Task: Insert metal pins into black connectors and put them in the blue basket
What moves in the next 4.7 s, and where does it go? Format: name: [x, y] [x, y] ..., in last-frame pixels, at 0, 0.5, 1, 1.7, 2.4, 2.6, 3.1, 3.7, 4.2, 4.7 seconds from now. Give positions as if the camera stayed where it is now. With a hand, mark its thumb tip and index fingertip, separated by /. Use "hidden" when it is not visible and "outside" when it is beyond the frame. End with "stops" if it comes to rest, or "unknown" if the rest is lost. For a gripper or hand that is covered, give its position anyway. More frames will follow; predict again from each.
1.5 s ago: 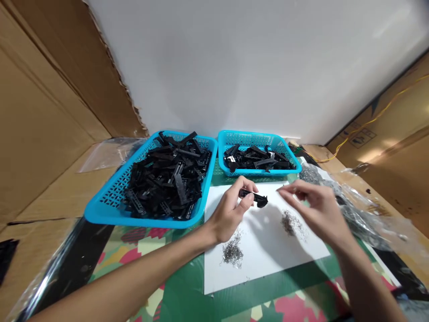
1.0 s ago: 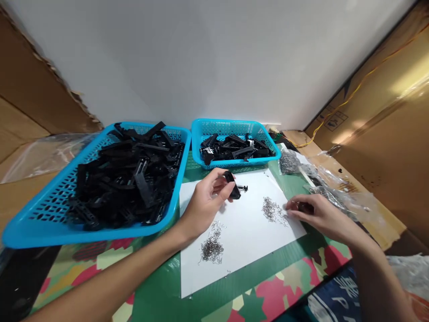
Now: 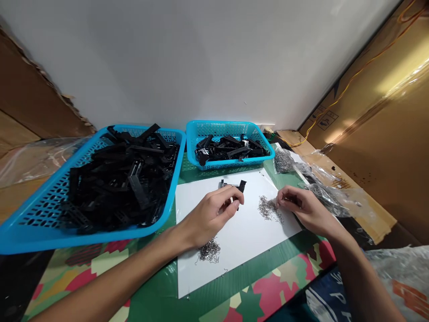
black plastic connector: [241, 190] [239, 190] [240, 186] [239, 186] [233, 182] [233, 182] [248, 206] [245, 204] stops
small metal pin: hidden hidden hidden [255, 205] [233, 195] [240, 193] [256, 201] [252, 200] [250, 200] hidden
left hand: [239, 201]/[243, 207] [242, 205]/[244, 207] [243, 203]/[244, 204] [245, 202]/[247, 208] [235, 189]/[228, 203] [236, 192]/[234, 203] [244, 210]/[243, 217] [243, 210]/[238, 223] stops

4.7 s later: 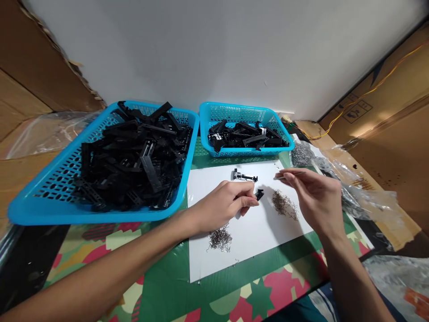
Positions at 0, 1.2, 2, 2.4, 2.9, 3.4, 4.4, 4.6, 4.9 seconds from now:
black plastic connector: [258, 194] [254, 180] [248, 166] [248, 168] [254, 171] [252, 172] [252, 173] [252, 173] [255, 184]
thin metal rod tool: hidden hidden hidden hidden hidden [247, 204] [267, 204] [263, 198] [261, 196]
small metal pin: hidden hidden hidden [239, 205] [248, 185] [244, 186] [250, 186] [249, 185] hidden
left hand: [258, 199]/[249, 211] [258, 181]/[254, 185] [252, 178]/[255, 188] [251, 179]/[252, 191] [253, 180]/[247, 196] [251, 177]/[241, 194] [256, 185]/[246, 173] [256, 183]/[243, 181] [256, 185]/[248, 188]
right hand: [285, 174]/[278, 176] [259, 210]/[253, 218] [242, 211]/[243, 218] [243, 209]/[244, 216] [254, 186]/[251, 188] [256, 194]/[244, 189] [257, 189]/[248, 189] [255, 189]/[248, 188] [261, 189]/[255, 191]

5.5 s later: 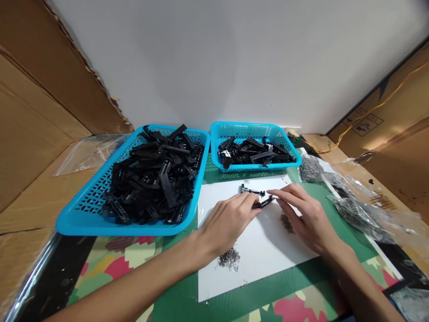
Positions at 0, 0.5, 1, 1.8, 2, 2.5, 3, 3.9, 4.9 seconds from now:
black plastic connector: [167, 190] [167, 190] [167, 190] [167, 186] [163, 179] [273, 193] [270, 197] [269, 199] [263, 211]
thin metal rod tool: [275, 199] [275, 187] [254, 194] [172, 189] [163, 182] hidden hidden hidden hidden
small metal pin: hidden hidden hidden hidden hidden hidden hidden [301, 227] [283, 213]
right hand: [282, 201]/[267, 195] [262, 193]/[267, 195] [260, 198]/[266, 202] [160, 199]/[179, 200] [163, 192]/[174, 197] [276, 196]/[274, 208] [304, 212]/[300, 217] [305, 224]/[304, 229] [283, 210]/[285, 216]

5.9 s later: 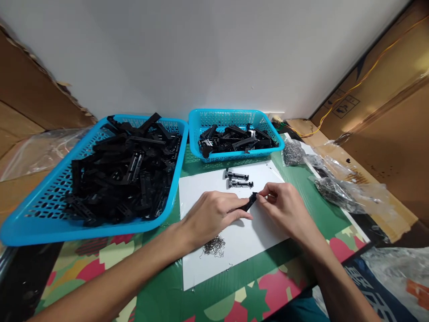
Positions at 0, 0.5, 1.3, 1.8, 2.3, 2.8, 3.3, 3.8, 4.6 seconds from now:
black plastic connector: [249, 202] [248, 201] [248, 202] [250, 201] [251, 201] [248, 199] [249, 197] [241, 193] [249, 186]
left hand: [253, 214]/[254, 206] [254, 214]/[252, 208] [253, 214]/[253, 212] [252, 215]/[255, 209] [253, 213]/[256, 207] [251, 210]/[254, 205] [249, 208]/[253, 207] [251, 201]/[253, 191] [248, 200]/[250, 200]
right hand: [259, 198]/[261, 204] [260, 201]/[261, 208] [273, 183]/[262, 183] [258, 183]/[264, 189] [258, 186]/[263, 191] [258, 182]/[263, 188] [256, 183]/[261, 187] [239, 264]/[236, 269] [254, 190]/[258, 199]

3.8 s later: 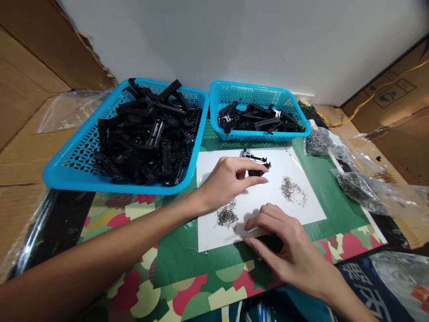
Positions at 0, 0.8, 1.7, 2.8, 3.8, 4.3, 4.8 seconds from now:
black plastic connector: [257, 172] [269, 164] [257, 165] [267, 166] [275, 160] [276, 164] [276, 169]
thin metal rod tool: hidden [303, 183] hidden [290, 185] [301, 198] [301, 202] [302, 204]
left hand: [267, 181]/[269, 171] [266, 177]/[268, 179] [262, 174]/[263, 175] [265, 175]/[264, 179] [259, 175]/[265, 172] [256, 176]/[268, 178] [255, 177]/[266, 180]
right hand: [249, 236]/[246, 239] [277, 167]/[277, 179] [267, 173]/[264, 174] [269, 174]/[266, 177] [277, 176]/[274, 180] [276, 183]/[270, 185] [273, 187]/[269, 192]

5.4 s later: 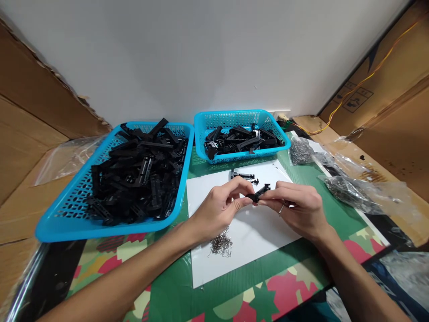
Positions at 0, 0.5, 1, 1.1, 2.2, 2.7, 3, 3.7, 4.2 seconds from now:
black plastic connector: [259, 193] [253, 191] [248, 196] [248, 197] hidden [250, 181] stops
black plastic connector: [156, 190] [156, 190] [156, 190] [156, 190] [153, 192] [263, 196] [258, 194] [254, 183] [255, 186]
thin metal rod tool: [281, 209] [269, 192] [259, 177] [259, 177] hidden hidden hidden hidden hidden
left hand: [252, 200]/[254, 196] [247, 200]/[248, 193] [246, 200]/[243, 204] [247, 200]/[243, 205] [237, 207]/[245, 197] [229, 180]/[241, 180] [251, 200]/[250, 198] [249, 194]/[247, 192] [251, 197]/[246, 194]
right hand: [261, 199]/[261, 203] [268, 185]/[255, 184] [251, 183]/[254, 190] [251, 184]/[253, 190] [154, 181]/[159, 186] [261, 174]/[265, 185] [269, 182]/[272, 194] [300, 205]/[299, 209] [300, 204]/[301, 210]

